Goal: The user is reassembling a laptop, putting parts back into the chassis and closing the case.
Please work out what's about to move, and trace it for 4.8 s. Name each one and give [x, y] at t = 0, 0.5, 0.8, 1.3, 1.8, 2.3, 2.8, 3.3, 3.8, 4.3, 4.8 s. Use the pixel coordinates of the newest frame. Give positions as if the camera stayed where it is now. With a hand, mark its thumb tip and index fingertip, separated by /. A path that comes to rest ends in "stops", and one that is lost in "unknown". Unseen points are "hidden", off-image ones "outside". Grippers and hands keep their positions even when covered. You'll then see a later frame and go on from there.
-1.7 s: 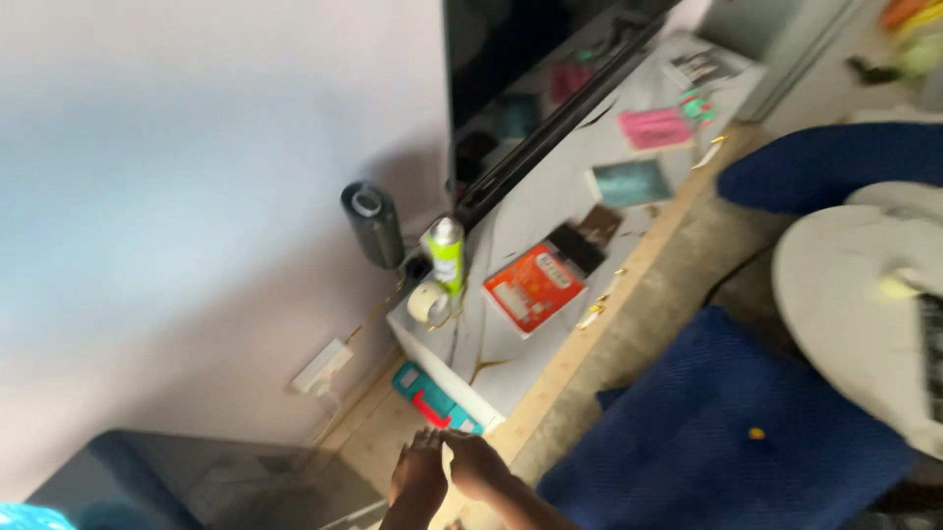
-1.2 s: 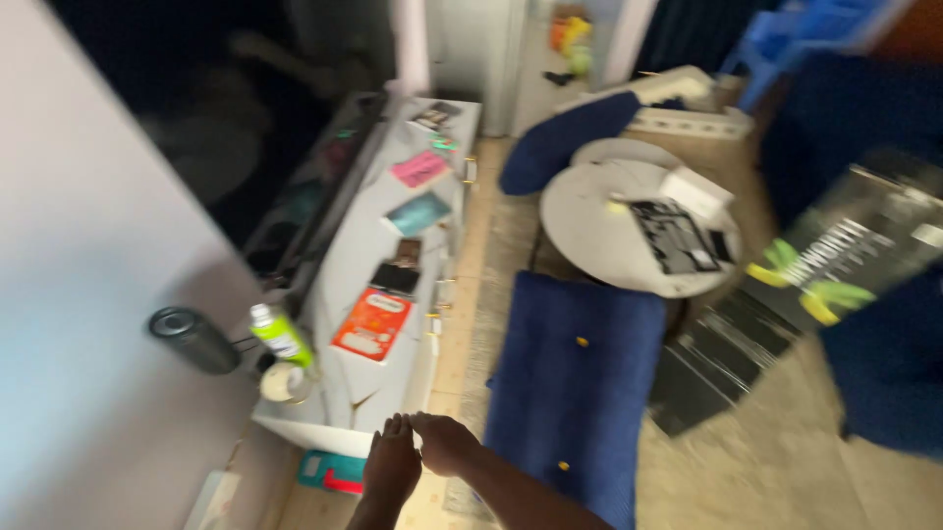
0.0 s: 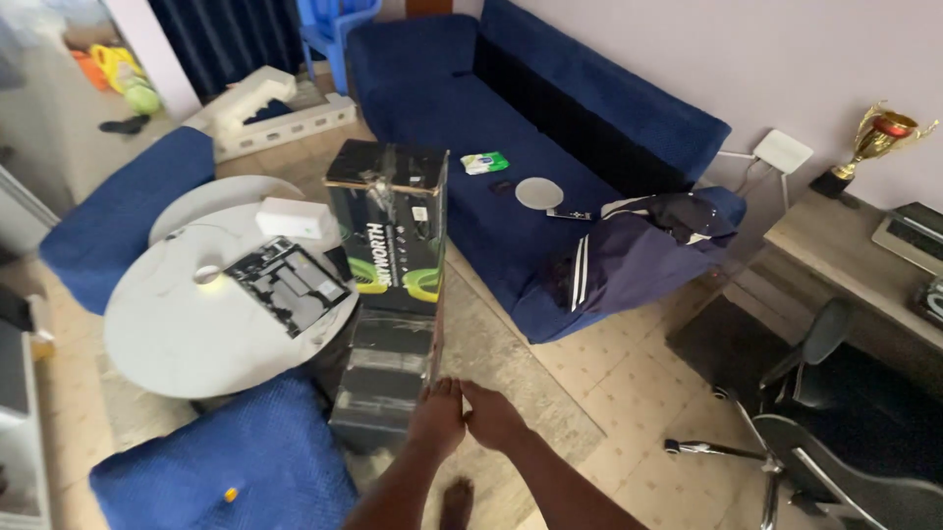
white 5G router: [295, 221] [295, 221] [295, 221] [295, 221] [295, 221] [295, 221] [295, 221] [295, 221] [286, 214] [289, 211] [308, 171]
left hand: [460, 414]/[453, 378] [499, 235]/[496, 211] [504, 174]/[494, 155] [453, 126]/[444, 126] [392, 128]/[382, 127] [347, 125]/[333, 123] [301, 138]/[283, 139] [307, 162]/[297, 173] [311, 195]/[292, 207] [313, 196]/[294, 208] [320, 143]/[295, 146]
right hand: [469, 415]/[461, 380] [505, 231]/[500, 210] [506, 166]/[497, 149] [452, 121]/[438, 111] [392, 120]/[376, 117] [349, 119]/[331, 119] [298, 124]/[280, 128] [294, 158]/[282, 172] [286, 190]/[278, 203] [294, 196]/[287, 210] [310, 151]/[287, 160]

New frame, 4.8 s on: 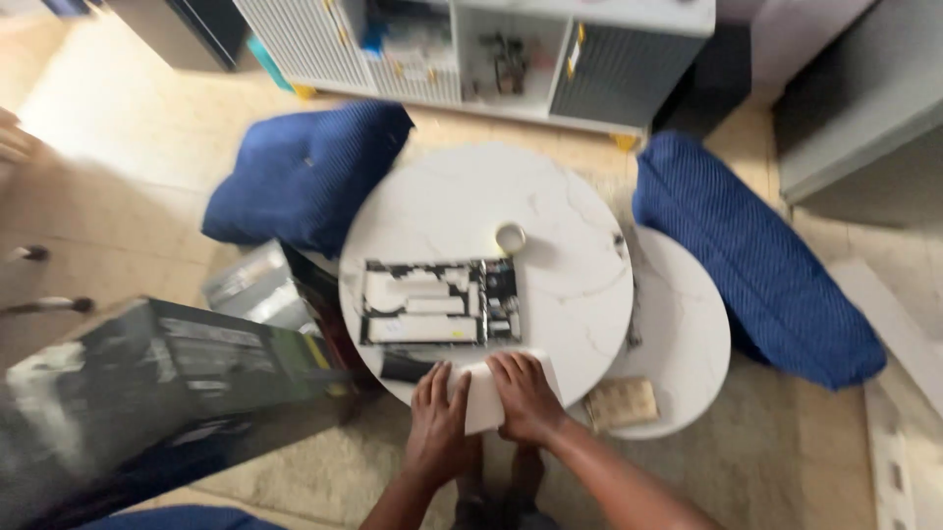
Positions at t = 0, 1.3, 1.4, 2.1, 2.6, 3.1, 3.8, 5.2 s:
white 5G router: [491, 392] outside outside outside outside outside outside outside
left hand: [468, 430]/[464, 371] outside outside outside outside outside outside outside
right hand: [502, 415]/[491, 359] outside outside outside outside outside outside outside

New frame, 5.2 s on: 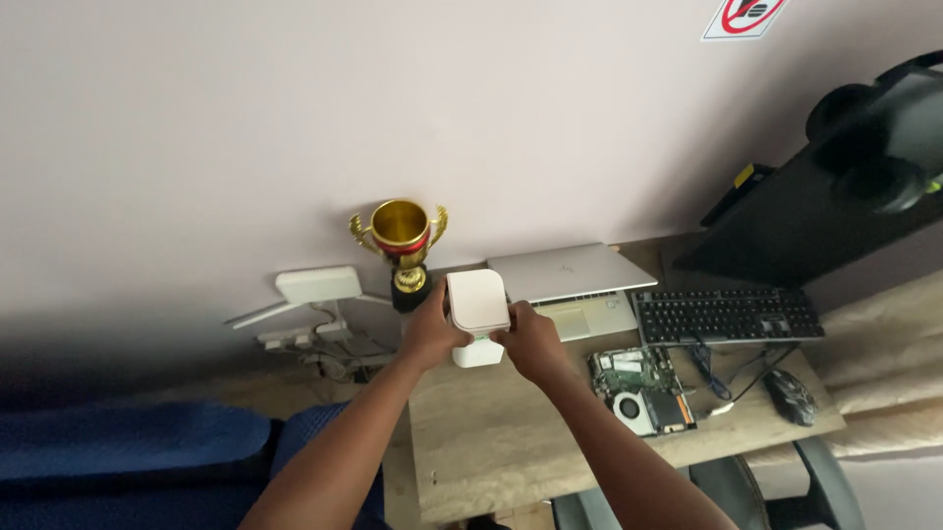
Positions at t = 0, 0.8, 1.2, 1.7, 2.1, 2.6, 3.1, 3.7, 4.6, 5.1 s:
white 5G router: [476, 315] [481, 296] [479, 294] [486, 302] [486, 302] [486, 302] [486, 302] hidden hidden hidden
left hand: [476, 340]/[454, 273] [479, 319]/[459, 257] [475, 318]/[457, 264] [462, 396]/[450, 350] [468, 447]/[462, 406] outside/[438, 491] outside unknown
right hand: [494, 334]/[510, 317] [499, 311]/[511, 299] [498, 310]/[511, 303] [491, 383]/[501, 368] [486, 440]/[487, 415] [458, 526]/[448, 488] outside unknown

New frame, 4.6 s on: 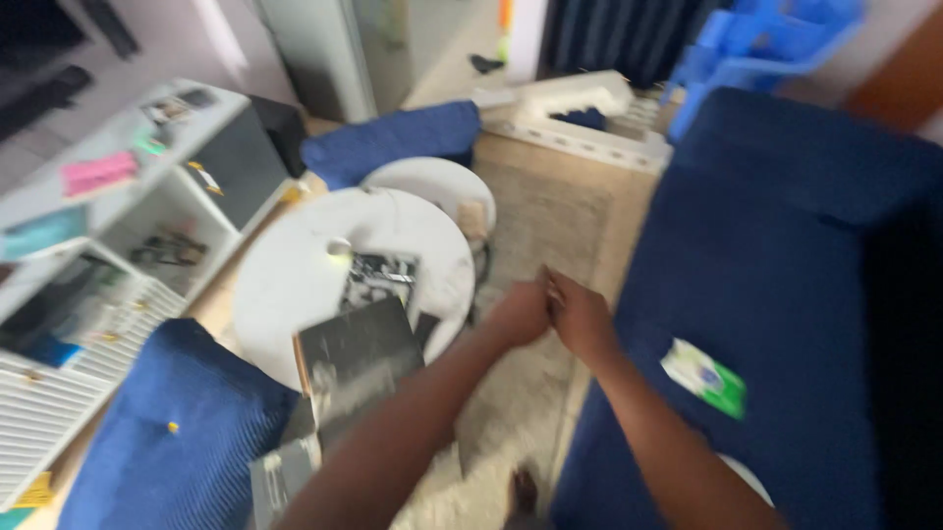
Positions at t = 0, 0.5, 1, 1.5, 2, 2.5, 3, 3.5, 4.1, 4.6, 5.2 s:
silver laptop bottom cover: [374, 287] [374, 287] [374, 287] [374, 287] [374, 287] [362, 319] [363, 319] [361, 288] [344, 260] [362, 279] [393, 290]
left hand: [544, 303]/[536, 264] [521, 222]/[504, 196] [434, 192]/[409, 175] [418, 224]/[379, 219] [402, 278]/[378, 281] [379, 345]/[361, 368] [365, 359]/[363, 374] [372, 306]/[373, 312] [378, 231]/[369, 237] [362, 306]/[346, 335] [393, 315]/[382, 331]
right hand: [550, 300]/[545, 270] [519, 213]/[509, 198] [434, 182]/[420, 178] [410, 208]/[386, 205] [401, 255]/[380, 258] [399, 299]/[379, 301] [403, 296]/[382, 298] [377, 269]/[366, 268] [362, 236]/[366, 243] [372, 227]/[376, 238] [402, 250]/[407, 245]

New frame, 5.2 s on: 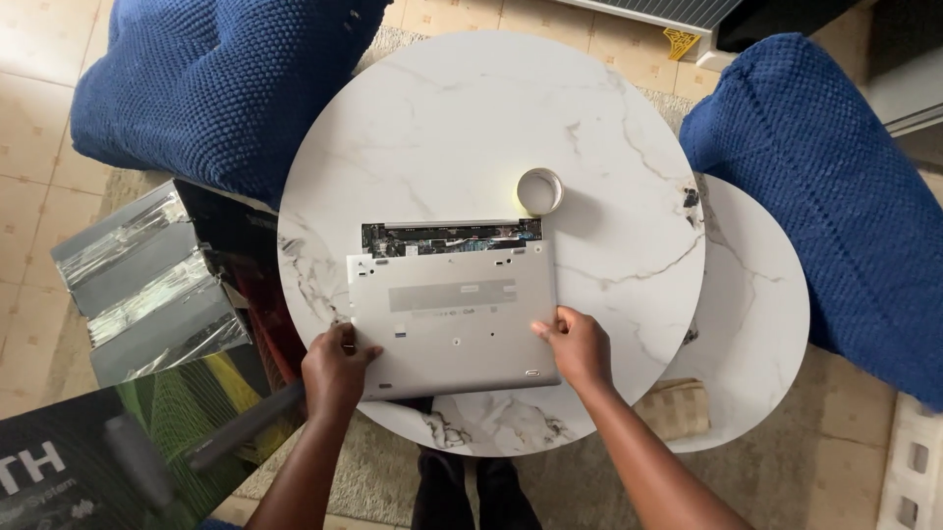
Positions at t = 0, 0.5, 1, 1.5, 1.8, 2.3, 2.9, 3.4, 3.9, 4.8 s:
silver laptop bottom cover: [452, 319] [454, 285] [451, 279] [451, 275] [452, 274] [450, 267] [451, 269] [452, 270] [451, 273] [450, 278]
silver HP laptop: [451, 238] [451, 238] [451, 238] [451, 238] [451, 238] [451, 238] [451, 238] [451, 238] [451, 238] [446, 266]
left hand: [379, 350]/[352, 331] [382, 307]/[358, 286] [381, 303]/[359, 279] [378, 298]/[359, 271] [379, 301]/[361, 271] [407, 324]/[398, 231] [408, 329]/[401, 233] [407, 336]/[403, 244] [407, 349]/[401, 256] [367, 281]/[354, 274]
right hand: [533, 325]/[551, 329] [531, 301]/[550, 277] [529, 297]/[547, 268] [523, 296]/[546, 266] [519, 295]/[545, 255] [490, 315]/[483, 237] [493, 317]/[487, 236] [500, 339]/[490, 248] [501, 340]/[492, 251] [508, 284]/[539, 240]

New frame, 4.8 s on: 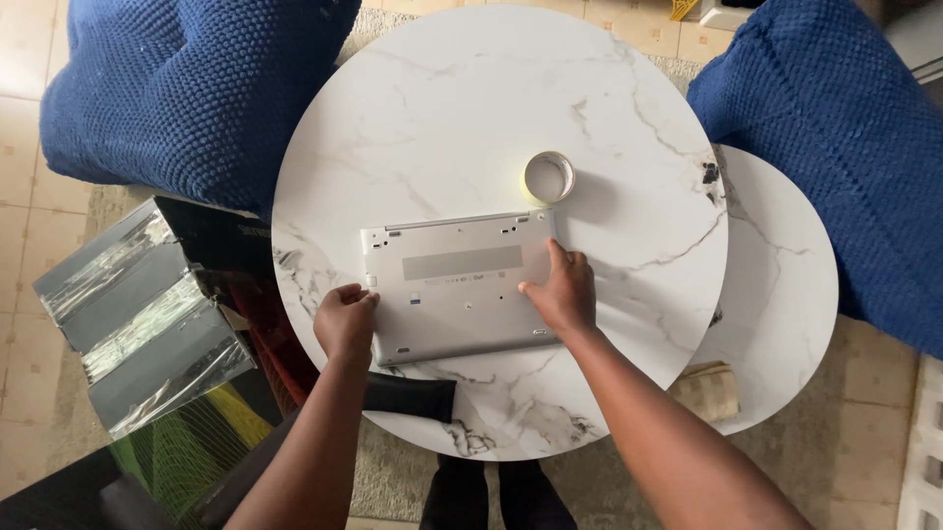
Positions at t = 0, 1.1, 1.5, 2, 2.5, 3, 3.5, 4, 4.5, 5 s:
silver laptop bottom cover: [461, 287] [500, 314] [556, 303] hidden hidden hidden hidden hidden hidden hidden
silver HP laptop: [461, 287] [493, 309] [537, 293] [633, 298] [574, 310] [378, 475] hidden hidden hidden hidden
left hand: [374, 297]/[358, 290] [448, 316]/[416, 315] [530, 333]/[490, 338] [535, 369]/[518, 363] [281, 422]/[275, 367] outside unknown
right hand: [522, 288]/[553, 239] [499, 318]/[515, 280] [511, 375]/[533, 351] [709, 331]/[738, 295] outside/[889, 356] unknown

